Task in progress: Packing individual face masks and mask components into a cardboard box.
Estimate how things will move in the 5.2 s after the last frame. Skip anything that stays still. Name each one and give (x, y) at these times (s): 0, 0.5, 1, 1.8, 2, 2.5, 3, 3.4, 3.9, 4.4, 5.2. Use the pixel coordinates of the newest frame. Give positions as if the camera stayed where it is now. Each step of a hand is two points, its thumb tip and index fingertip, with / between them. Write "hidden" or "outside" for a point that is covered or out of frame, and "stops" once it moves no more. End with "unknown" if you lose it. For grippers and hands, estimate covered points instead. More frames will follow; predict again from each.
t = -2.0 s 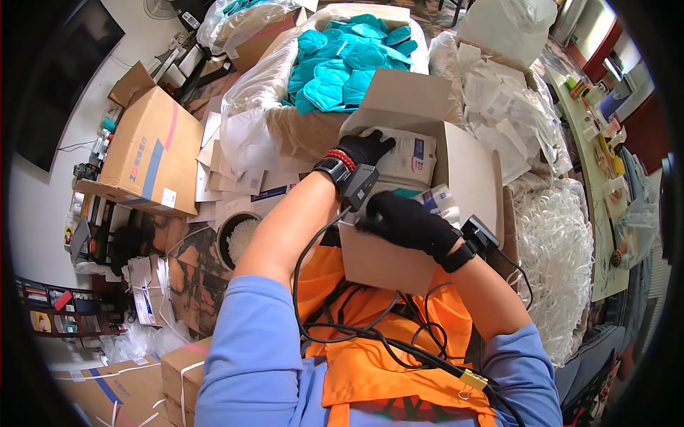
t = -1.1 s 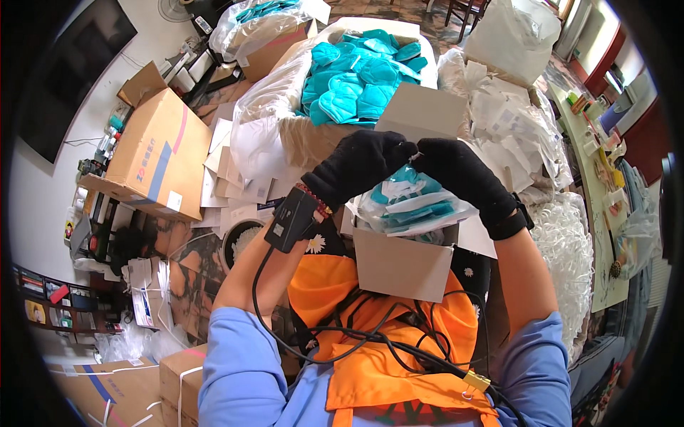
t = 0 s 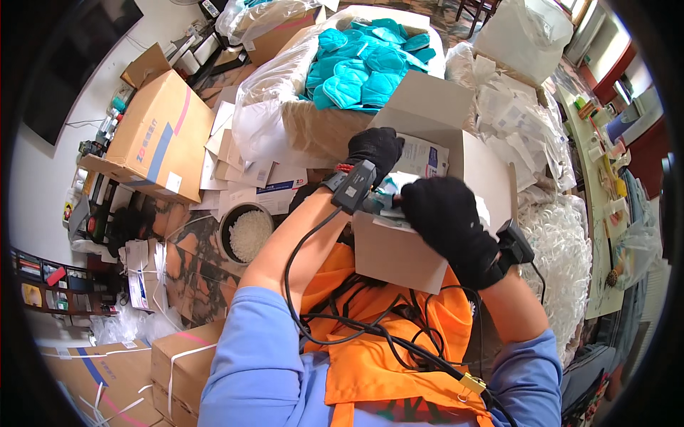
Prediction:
bunch of white mask packets: (398, 197) (406, 169) (413, 181) (421, 174) (423, 170) (422, 177) (422, 178) (424, 180) (447, 201) (448, 189) (439, 190)
white plastic mask wrappers: hidden hidden hidden hidden (457, 123) (461, 130) (463, 126) (500, 99) (499, 100) (441, 100) (485, 100)
left hand: (400, 142)/(388, 145) (442, 235)/(465, 175) (417, 158)/(416, 146) (415, 170)/(416, 133) (410, 175)/(399, 116) (409, 168)/(407, 151) (408, 166)/(403, 145) (413, 169)/(410, 155) (438, 190)/(442, 167) (436, 173)/(434, 164) (418, 174)/(418, 170)
right hand: (409, 204)/(413, 202) (482, 204)/(485, 174) (452, 190)/(468, 155) (458, 160)/(458, 151) (479, 143)/(473, 141) (502, 137)/(496, 136) (498, 132)/(496, 133) (539, 119)/(531, 125) (519, 134)/(511, 133) (484, 139)/(474, 138) (513, 133)/(505, 132)

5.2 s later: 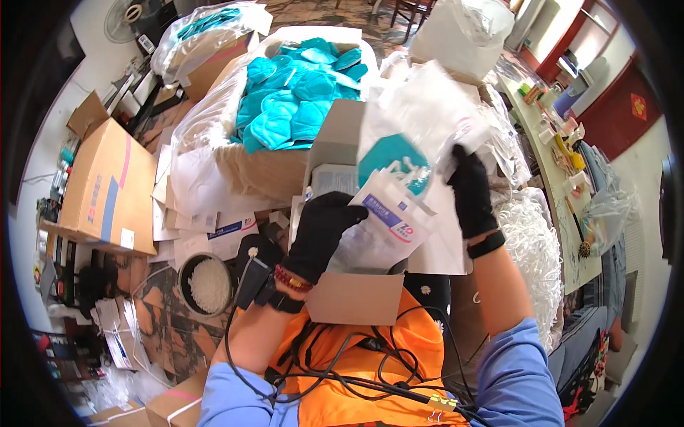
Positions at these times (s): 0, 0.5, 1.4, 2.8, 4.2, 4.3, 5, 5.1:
bunch of white mask packets: (385, 224) (382, 227) (377, 215) (421, 177) (500, 94) (501, 96) hidden hidden
white plastic mask wrappers: (425, 117) (392, 122) hidden hidden hidden hidden hidden hidden
left hand: (360, 212)/(360, 207) (362, 216)/(361, 212) (356, 217)/(355, 207) (365, 217)/(367, 196) (345, 192)/(340, 177) (346, 192)/(340, 177) (358, 302)/(353, 293) (352, 302)/(350, 293)
right hand: (459, 148)/(450, 148) (432, 134)/(423, 135) (447, 152)/(440, 136) (468, 156)/(465, 153) (515, 136)/(520, 120) (514, 131)/(519, 118) (352, 274)/(351, 264) (350, 272)/(343, 257)

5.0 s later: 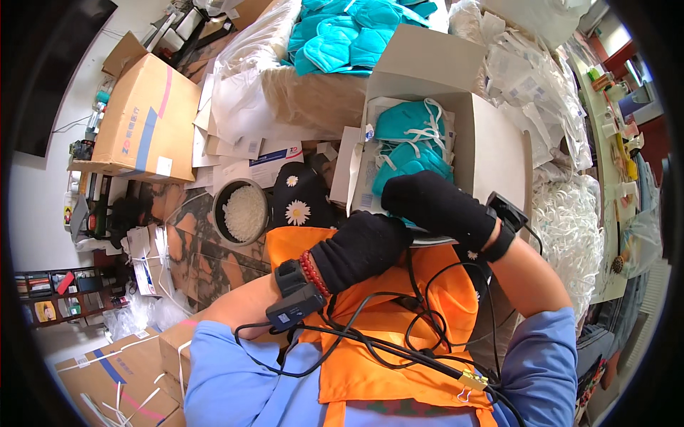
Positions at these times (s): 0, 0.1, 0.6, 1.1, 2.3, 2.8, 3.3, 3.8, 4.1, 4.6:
bunch of clear mask packets: hidden hidden (384, 177) (389, 172) (396, 186) (393, 188) (384, 195) (391, 183) (392, 190) (398, 192)
left hand: (398, 252)/(395, 241) (392, 250)/(392, 240) (401, 245)/(401, 220) (365, 161)/(372, 141) (373, 172)/(383, 156) (381, 161)/(383, 159) (394, 143)/(384, 144) (384, 104)/(374, 92) (364, 173)/(363, 160) (394, 158)/(397, 161)
right hand: (399, 219)/(399, 209) (396, 217)/(391, 199) (402, 203)/(388, 166) (412, 159)/(409, 151) (407, 169)/(404, 162) (403, 171)/(403, 162) (400, 188)/(402, 186) (425, 156)/(417, 138) (409, 169)/(405, 154) (400, 177)/(402, 171)

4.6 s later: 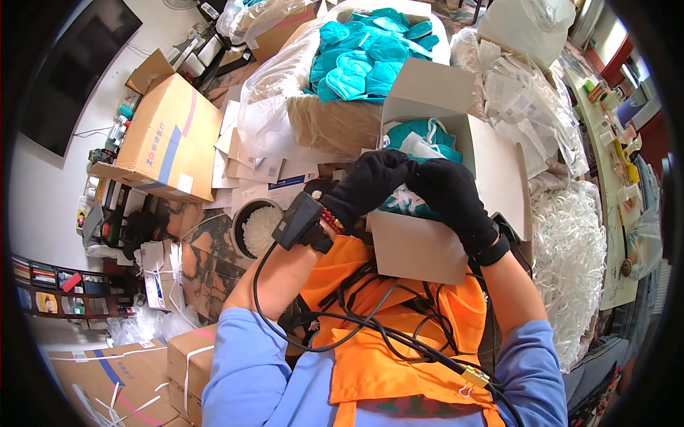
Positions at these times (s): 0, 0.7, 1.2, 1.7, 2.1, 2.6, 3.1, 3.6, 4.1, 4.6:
bunch of clear mask packets: (411, 197) (414, 201) (428, 189) (422, 193) (434, 181) (430, 185) (430, 184) (438, 197) (432, 190) (453, 156)
left hand: (407, 169)/(409, 172) (419, 154)/(419, 150) (451, 151)/(448, 145) (450, 151)/(444, 145) (443, 163)/(443, 148) (439, 138)/(437, 130) (409, 118)/(415, 131) (441, 177)/(456, 165) (445, 186)/(451, 162) (423, 169)/(429, 133)
right hand: (413, 183)/(414, 179) (428, 204)/(426, 195) (443, 190)/(457, 187) (428, 183)/(443, 169) (447, 168)/(455, 155) (431, 174)/(439, 166) (416, 214)/(426, 212) (415, 223)/(418, 210) (455, 179)/(451, 166) (465, 188)/(477, 153)

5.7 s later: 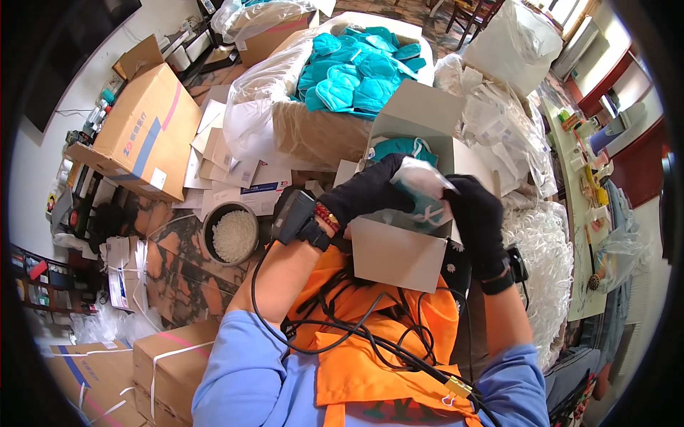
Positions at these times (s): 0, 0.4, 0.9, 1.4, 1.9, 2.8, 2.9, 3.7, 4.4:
bunch of clear mask packets: (422, 190) (431, 190) (438, 191) (465, 167) (469, 162) (478, 174) (480, 174) (538, 106) hidden
left hand: (407, 207)/(414, 158) (393, 202)/(404, 144) (402, 197)/(408, 181) (414, 191)/(414, 181) (406, 191)/(401, 185) (435, 175)/(417, 154) (440, 174)/(424, 153) (381, 158)/(376, 148) (388, 203)/(388, 191)
right hand: (448, 194)/(447, 183) (473, 189)/(469, 175) (478, 193)/(478, 181) (507, 177)/(507, 174) (515, 176)/(513, 175) (507, 187)/(500, 186) (506, 187)/(497, 186) (550, 145)/(543, 131) (423, 182)/(424, 157)

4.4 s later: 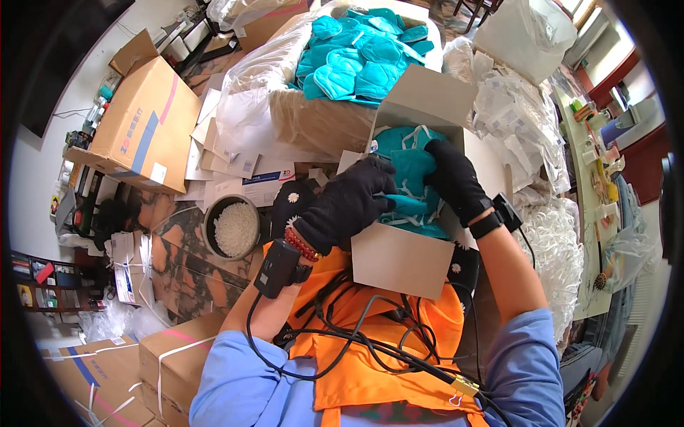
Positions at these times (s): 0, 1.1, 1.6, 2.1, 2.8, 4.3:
stack of teal face masks: (410, 171) (422, 153) (422, 150) (416, 154) (414, 166) (414, 148)
white elastic mask straps: hidden (420, 209) (428, 203) (423, 198) (437, 236) (419, 244)
left hand: (390, 203)/(390, 190) (415, 178)/(417, 165) (417, 168)/(424, 157) (413, 174)/(408, 164) (397, 197)/(410, 175) (414, 183)/(414, 169)
right hand: (429, 177)/(431, 149) (442, 174)/(449, 151) (461, 164)/(456, 156) (408, 206)/(410, 198) (456, 189)/(446, 202) (426, 203)/(418, 214)

